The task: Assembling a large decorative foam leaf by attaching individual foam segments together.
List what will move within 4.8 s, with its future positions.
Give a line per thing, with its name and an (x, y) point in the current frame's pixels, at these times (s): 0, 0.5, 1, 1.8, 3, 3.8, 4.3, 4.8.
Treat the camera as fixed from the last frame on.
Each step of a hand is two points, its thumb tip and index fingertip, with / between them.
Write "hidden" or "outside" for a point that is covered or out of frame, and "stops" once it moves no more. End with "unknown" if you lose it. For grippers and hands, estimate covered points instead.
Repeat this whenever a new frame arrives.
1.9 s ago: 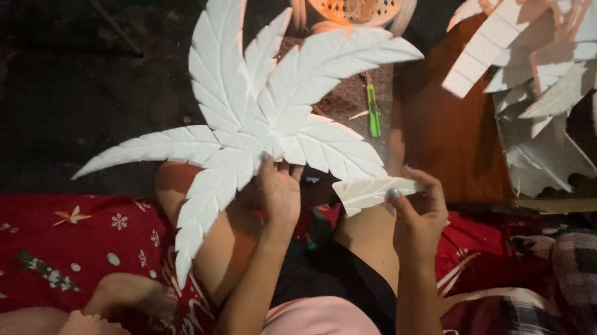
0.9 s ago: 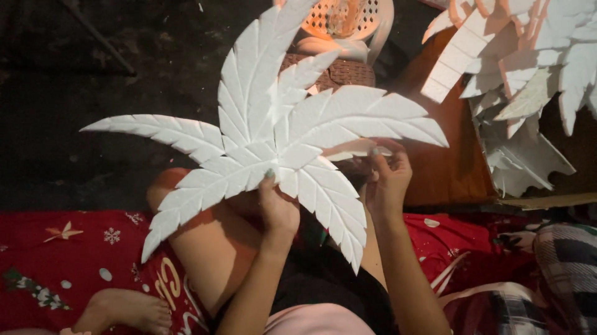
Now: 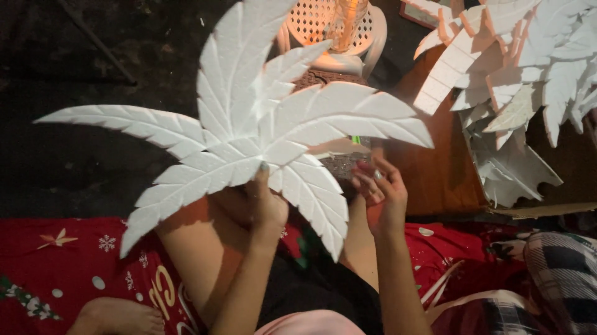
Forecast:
large white foam leaf assembly: (250, 149) (238, 153) (240, 152) (199, 146) (215, 129) (234, 125) stops
small white foam leaf segment: (336, 147) (314, 158) (306, 163) (275, 122) stops
translucent glue stick: hidden hidden hidden (320, 143) outside outside outside outside
left hand: (261, 159)/(260, 156) (245, 158)/(255, 164) (250, 163)/(247, 154) (210, 152)/(213, 148) (230, 159)/(227, 142) (241, 138)/(228, 135) (238, 138)/(235, 144) (235, 140)/(238, 141)
right hand: (375, 173)/(379, 160) (342, 164)/(348, 150) (330, 169)/(329, 160) (346, 166)/(344, 156) outside outside outside outside

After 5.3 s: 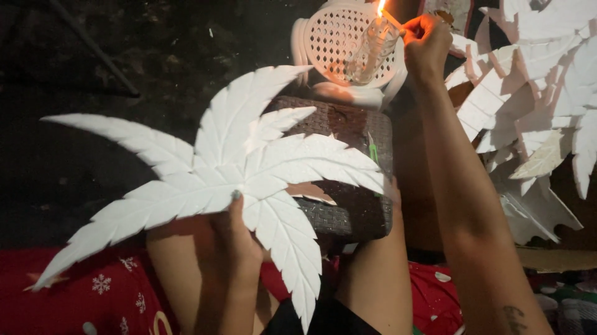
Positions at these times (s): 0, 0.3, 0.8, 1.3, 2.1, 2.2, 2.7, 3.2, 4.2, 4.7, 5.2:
large white foam leaf assembly: (233, 175) (219, 176) (206, 180) (194, 178) (164, 182) (164, 182) (172, 182) (171, 183) (229, 183) stops
translucent glue stick: (393, 20) (394, 22) (396, 23) (355, 79) (291, 164) (291, 174) (289, 172) (285, 167) hidden hidden hidden
left hand: (236, 191)/(233, 183) (222, 193)/(227, 182) (211, 196)/(214, 185) (202, 193)/(204, 181) (171, 183)/(182, 179) (172, 182)/(184, 175) (176, 189)/(183, 180) (177, 189)/(186, 179) (231, 191)/(248, 181) (231, 198)/(247, 183) (230, 197)/(248, 183)
right hand: (405, 29)/(403, 30) (403, 31)/(403, 30) (404, 30)/(404, 34) (421, 121)/(429, 121) (303, 177)/(301, 174) (304, 178)/(301, 174) (300, 176)/(297, 172) (298, 178)/(293, 175) (296, 176)/(297, 183) (307, 173)/(303, 174) (397, 98)/(396, 113)

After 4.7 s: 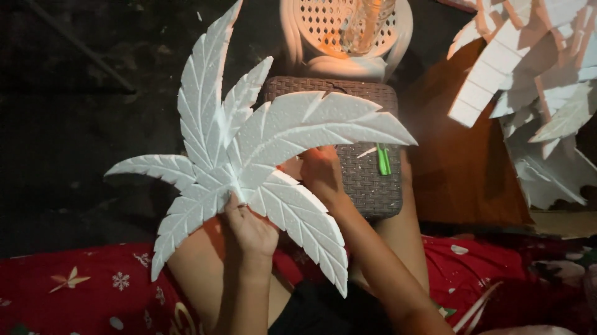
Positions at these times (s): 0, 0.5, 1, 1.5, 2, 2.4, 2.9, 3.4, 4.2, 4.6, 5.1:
large white foam leaf assembly: (222, 175) (225, 175) (199, 180) (195, 181) (209, 175) (204, 176) (153, 195) (116, 224) (160, 187) (208, 178) (224, 180)
translucent glue stick: hidden hidden outside outside outside outside outside outside (338, 85) (292, 165) (297, 173)
left hand: (227, 189)/(244, 172) (227, 188)/(246, 172) (207, 199)/(217, 167) (202, 199)/(228, 168) (213, 196)/(233, 171) (210, 198)/(223, 169) (161, 213)/(174, 188) (127, 243)/(132, 212) (166, 201)/(172, 185) (203, 182)/(222, 174) (218, 200)/(235, 185)
right hand: (308, 155)/(303, 157) (397, 65)/(396, 82) outside outside outside outside outside outside (351, 98)/(348, 91) (306, 174)/(303, 168) (305, 173)/(303, 169)

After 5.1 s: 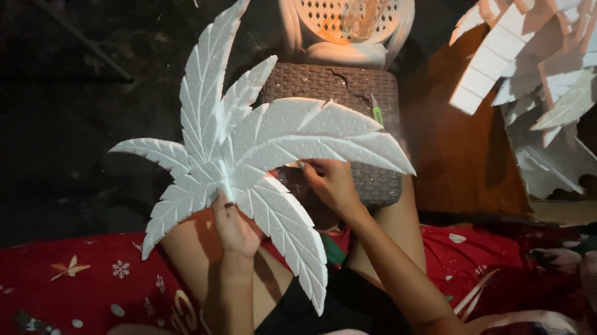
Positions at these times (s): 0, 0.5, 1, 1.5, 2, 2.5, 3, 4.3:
large white foam leaf assembly: (218, 172) (217, 174) (215, 175) (215, 177) (214, 178) (202, 180) (214, 180) (212, 182)
small white foam leaf segment: (291, 165) (291, 165) (291, 165) (291, 165) (291, 165) (287, 174) (308, 218) (313, 179)
left hand: (212, 192)/(231, 177) (212, 193)/(231, 175) (209, 194)/(226, 175) (207, 194)/(226, 175) (208, 195)/(228, 177) (204, 197)/(226, 182) (225, 194)/(237, 181) (224, 195)/(227, 173)
right hand: (301, 165)/(299, 161) (299, 166)/(302, 170) (295, 174)/(300, 177) (295, 169)/(302, 178) (305, 165)/(311, 175) (309, 176)/(304, 154) (303, 197)/(309, 171) (357, 184)/(345, 160)

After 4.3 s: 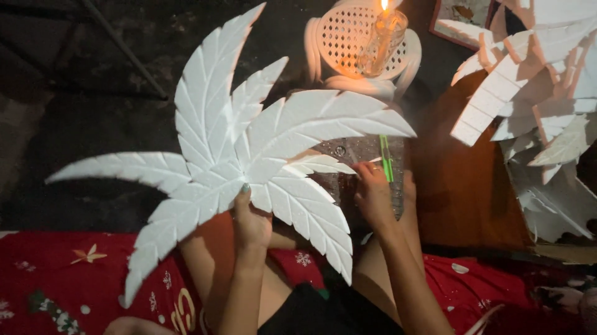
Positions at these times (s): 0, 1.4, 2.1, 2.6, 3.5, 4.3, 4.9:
large white foam leaf assembly: (233, 170) (237, 171) (253, 179) (255, 180) (243, 190) (246, 183) (241, 182)
small white foam leaf segment: (319, 166) (340, 177) (351, 190) (349, 191) (332, 175) (335, 176) (327, 180)
left hand: (242, 181)/(245, 166) (249, 188)/(251, 173) (284, 184)/(274, 179) (288, 185)/(280, 178) (275, 185)/(268, 184) (288, 179)/(288, 189) (280, 177)/(256, 180)
right hand: (360, 192)/(350, 169) (305, 195)/(313, 205) (338, 186)/(338, 182) (326, 187)/(332, 184) (338, 225)/(337, 210) (338, 226)/(338, 213) (360, 207)/(341, 208)

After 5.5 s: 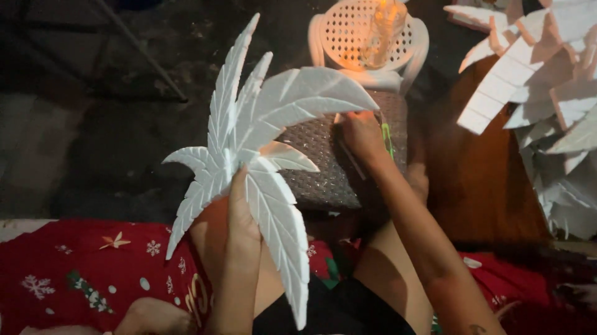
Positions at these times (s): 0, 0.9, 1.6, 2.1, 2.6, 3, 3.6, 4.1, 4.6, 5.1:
large white foam leaf assembly: (229, 162) (243, 159) (248, 157) (233, 154) (250, 149) (254, 150) (272, 147) (288, 155) (284, 147) (239, 148)
small white foam leaf segment: (287, 157) (295, 166) (304, 170) (314, 170) (332, 180) (333, 182) (328, 207) (335, 208) (333, 200) (308, 158)
left hand: (241, 165)/(256, 162) (254, 169)/(268, 168) (263, 164)/(276, 161) (255, 159)/(263, 157) (290, 157)/(277, 156) (289, 155)/(279, 154) (296, 183)/(285, 163) (312, 183)/(300, 159) (304, 175)/(292, 159) (251, 145)/(261, 149)
right hand: (345, 121)/(341, 118) (320, 143)/(300, 134) (297, 139)/(310, 138) (317, 149)/(304, 151) (282, 155)/(298, 164) (299, 160)/(314, 167) (383, 132)/(353, 127) (337, 172)/(351, 142) (335, 167)/(350, 138) (404, 178)/(403, 164)

